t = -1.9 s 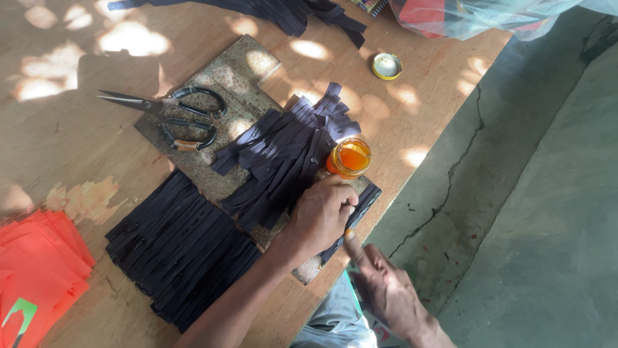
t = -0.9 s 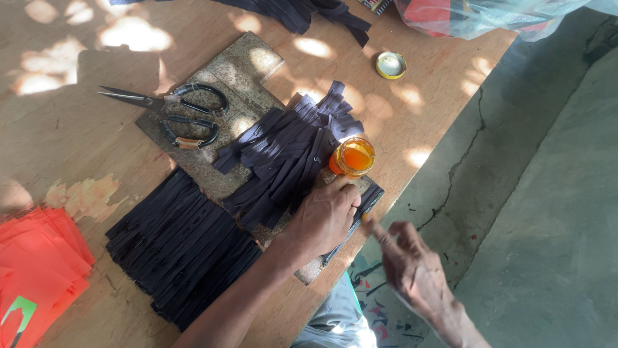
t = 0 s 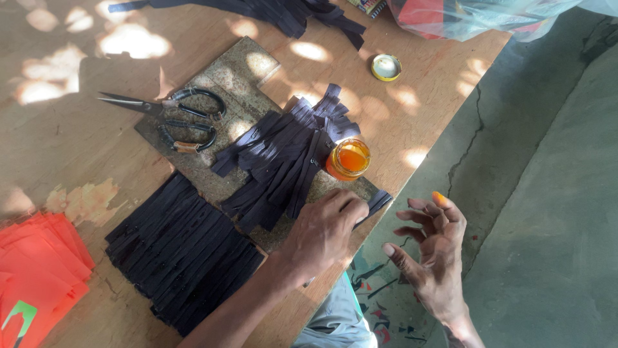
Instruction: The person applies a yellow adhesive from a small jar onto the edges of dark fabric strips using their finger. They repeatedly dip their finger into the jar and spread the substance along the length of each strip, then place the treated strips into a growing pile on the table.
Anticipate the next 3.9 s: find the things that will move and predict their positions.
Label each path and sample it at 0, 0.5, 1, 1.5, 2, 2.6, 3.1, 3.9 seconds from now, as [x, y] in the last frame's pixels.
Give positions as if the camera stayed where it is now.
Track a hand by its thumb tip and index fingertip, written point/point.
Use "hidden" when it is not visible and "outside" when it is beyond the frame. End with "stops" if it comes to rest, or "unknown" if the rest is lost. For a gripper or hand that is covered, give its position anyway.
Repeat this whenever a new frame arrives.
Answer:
dark navy zipper strip: [357, 222] [357, 210] [349, 228] [347, 221] stops
left hand: [355, 219]/[360, 212] [352, 214]/[355, 202] [329, 249]/[331, 245] [335, 246]/[334, 239] [332, 251]/[334, 236] stops
right hand: [386, 251]/[433, 196] [353, 243]/[374, 196] [385, 201]/[403, 174] [378, 193]/[397, 166] [384, 191]/[403, 166] [374, 197]/[395, 157] [370, 196]/[392, 153] [373, 198]/[406, 153]

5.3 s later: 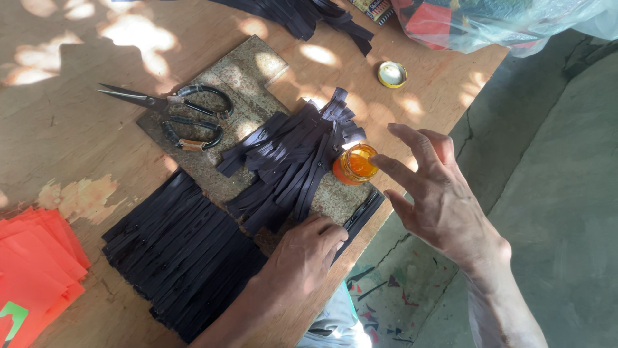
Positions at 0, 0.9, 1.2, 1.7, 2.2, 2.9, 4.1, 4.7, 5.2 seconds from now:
left hand: [338, 248]/[341, 238] [337, 243]/[340, 237] [340, 241]/[343, 236] [339, 242]/[341, 237] [334, 240]/[340, 236] [332, 238]/[339, 234] [334, 235]/[335, 234] [339, 238]/[336, 237] [343, 246]/[343, 240]
right hand: [387, 201]/[371, 160] [379, 266]/[391, 199] [376, 264]/[387, 198] [369, 284]/[373, 228] [361, 270]/[388, 204] [355, 281]/[379, 211] [365, 302]/[332, 268] [397, 207]/[404, 167] [391, 211]/[416, 173]

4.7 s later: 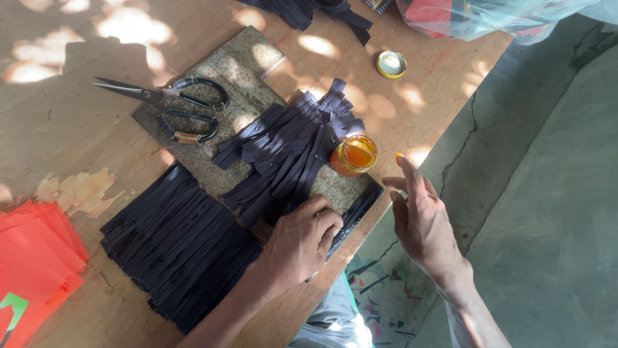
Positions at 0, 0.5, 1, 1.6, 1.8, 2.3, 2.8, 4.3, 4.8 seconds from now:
dark navy zipper strip: [352, 218] [355, 223] [355, 207] [166, 193] [146, 187] [157, 180] [154, 182] hidden hidden
left hand: [338, 229]/[335, 227] [342, 237]/[342, 231] [345, 249]/[347, 230] [119, 229]/[136, 221] [95, 236]/[109, 222] [121, 227]/[134, 214] [126, 225]/[142, 213] [312, 166]/[323, 140] [317, 167]/[306, 155]
right hand: [396, 197]/[401, 156] [389, 201]/[414, 162] [387, 175]/[416, 133] [214, 160]/[223, 115] [191, 165]/[200, 119] [197, 164]/[205, 118] [225, 145]/[224, 117] [367, 158]/[385, 122] [377, 172]/[394, 136]

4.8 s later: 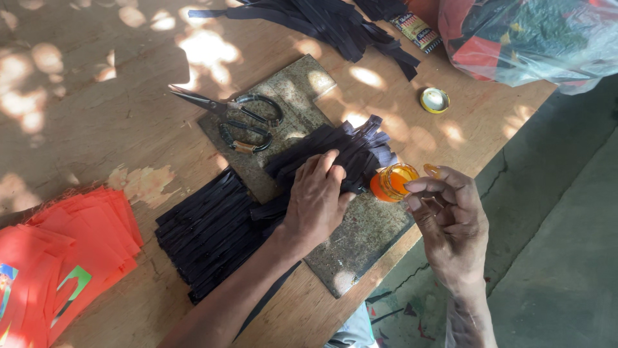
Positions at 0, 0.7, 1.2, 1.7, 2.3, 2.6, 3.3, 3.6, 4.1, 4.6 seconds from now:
dark navy zipper strip: hidden [364, 228] [389, 231] [391, 236] [391, 242] [386, 241] [386, 240] [387, 237] [386, 228] [388, 227]
left hand: [349, 192]/[340, 179] [370, 233]/[359, 225] [403, 231]/[403, 222] [408, 229]/[403, 220] [384, 246]/[376, 227] [371, 252]/[358, 228] [368, 260]/[368, 240] [361, 264]/[369, 261] [391, 238]/[397, 225] [392, 239]/[400, 224]
right hand: [412, 204]/[431, 171] [435, 230]/[451, 200] [446, 237]/[463, 215] [439, 240]/[455, 214] [416, 220]/[440, 191] [410, 224]/[435, 191] [409, 226]/[433, 191] [417, 217]/[440, 186] [423, 224]/[414, 178] [406, 205]/[385, 178]

